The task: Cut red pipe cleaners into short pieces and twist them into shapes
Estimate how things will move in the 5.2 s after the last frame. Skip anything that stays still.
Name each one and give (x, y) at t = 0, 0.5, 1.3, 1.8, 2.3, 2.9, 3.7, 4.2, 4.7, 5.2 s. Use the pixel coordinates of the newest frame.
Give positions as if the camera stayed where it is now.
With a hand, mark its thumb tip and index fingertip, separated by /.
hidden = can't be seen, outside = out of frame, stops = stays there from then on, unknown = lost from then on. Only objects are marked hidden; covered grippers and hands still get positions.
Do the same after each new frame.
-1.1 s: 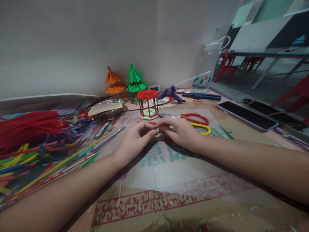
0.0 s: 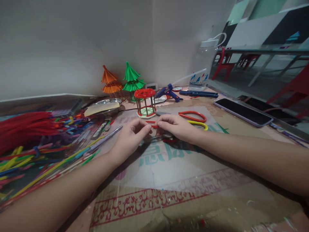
short red pipe cleaner piece: (154, 127) (153, 126) (152, 126) (151, 125) (142, 124) (138, 132) (143, 130) (147, 129) (153, 126) (155, 126)
short red pipe cleaner piece: hidden hidden hidden hidden (154, 128) (155, 132) (155, 130) (157, 121) stops
left hand: (152, 126)/(149, 131) (151, 125)/(149, 130) (151, 124)/(148, 129) (150, 130)/(146, 137) (134, 122)/(137, 123) (137, 124)/(140, 123) (139, 130)/(140, 133) (143, 126)/(149, 122) (153, 127)/(154, 125) (153, 134)/(156, 133)
right hand: (156, 124)/(155, 129) (156, 123)/(157, 128) (154, 124)/(155, 129) (155, 125)/(157, 129) (158, 126)/(159, 128) (157, 125)/(156, 128) (158, 122)/(154, 123) (156, 123)/(157, 123) stops

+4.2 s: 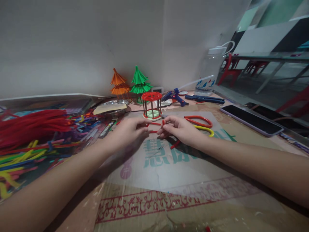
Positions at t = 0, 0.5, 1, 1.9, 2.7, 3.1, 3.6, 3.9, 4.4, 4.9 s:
short red pipe cleaner piece: (153, 131) (159, 129) (161, 129) (159, 134) (157, 133) (157, 134) (157, 132) stops
short red pipe cleaner piece: (163, 124) (161, 126) (161, 126) (159, 132) (158, 132) (158, 134) (159, 131) stops
left hand: (150, 128)/(155, 125) (159, 130)/(160, 128) (158, 136)/(161, 136) (156, 136)/(157, 137) (156, 132)/(156, 134) (157, 133)/(157, 135) (157, 132)/(159, 132) (155, 130)/(155, 133) (157, 130)/(158, 132) (158, 130)/(158, 132)
right hand: (162, 126)/(163, 126) (160, 129)/(160, 127) (161, 127)/(161, 127) (162, 132)/(162, 133) (160, 132)/(159, 134) (159, 133)/(157, 135) (159, 132)/(159, 135) (161, 130)/(159, 132) (159, 132)/(158, 134) (159, 131)/(156, 133)

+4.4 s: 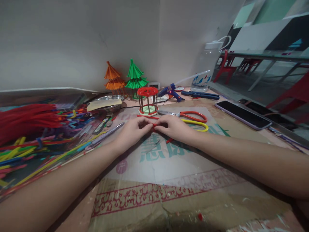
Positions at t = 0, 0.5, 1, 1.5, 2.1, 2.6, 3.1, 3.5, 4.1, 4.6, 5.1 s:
short red pipe cleaner piece: (154, 126) (154, 126) (153, 126) (151, 125) (154, 131) (155, 126) (155, 126) (157, 126) (159, 126) (156, 123) (162, 119)
short red pipe cleaner piece: (154, 126) (155, 124) (155, 125) (158, 123) (157, 124) (156, 125) (156, 125) (157, 125) (160, 126) (156, 125) (162, 118)
short red pipe cleaner piece: (169, 140) (169, 140) (169, 140) (169, 140) (169, 140) (169, 140) (164, 127) (160, 117) (163, 115) stops
left hand: (153, 125)/(154, 127) (154, 126)/(154, 127) (153, 127)/(155, 129) (151, 125)/(149, 126) (156, 130)/(155, 132) (155, 138)/(153, 132) (156, 139)/(154, 134) (153, 127)/(156, 126) (156, 124)/(155, 127) (155, 119)/(158, 117) (163, 122)/(163, 125)
right hand: (155, 127)/(154, 130) (155, 126)/(153, 128) (155, 126)/(154, 129) (157, 125)/(157, 128) (156, 127)/(151, 127) (189, 159)/(188, 160) (164, 135)/(163, 136) (163, 118)/(160, 118) (162, 116)/(165, 116) (161, 118)/(163, 118) (161, 118)/(163, 118)

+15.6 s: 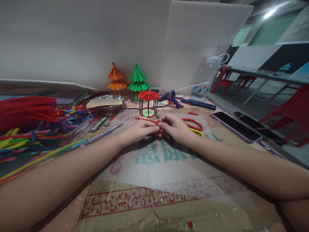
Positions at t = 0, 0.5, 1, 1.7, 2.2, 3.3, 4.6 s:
right hand: (156, 123)/(159, 124) (157, 124)/(158, 125) (156, 125)/(158, 126) (155, 124)/(159, 126) (156, 122)/(159, 124) (157, 123)/(160, 123) (185, 129)/(176, 121)

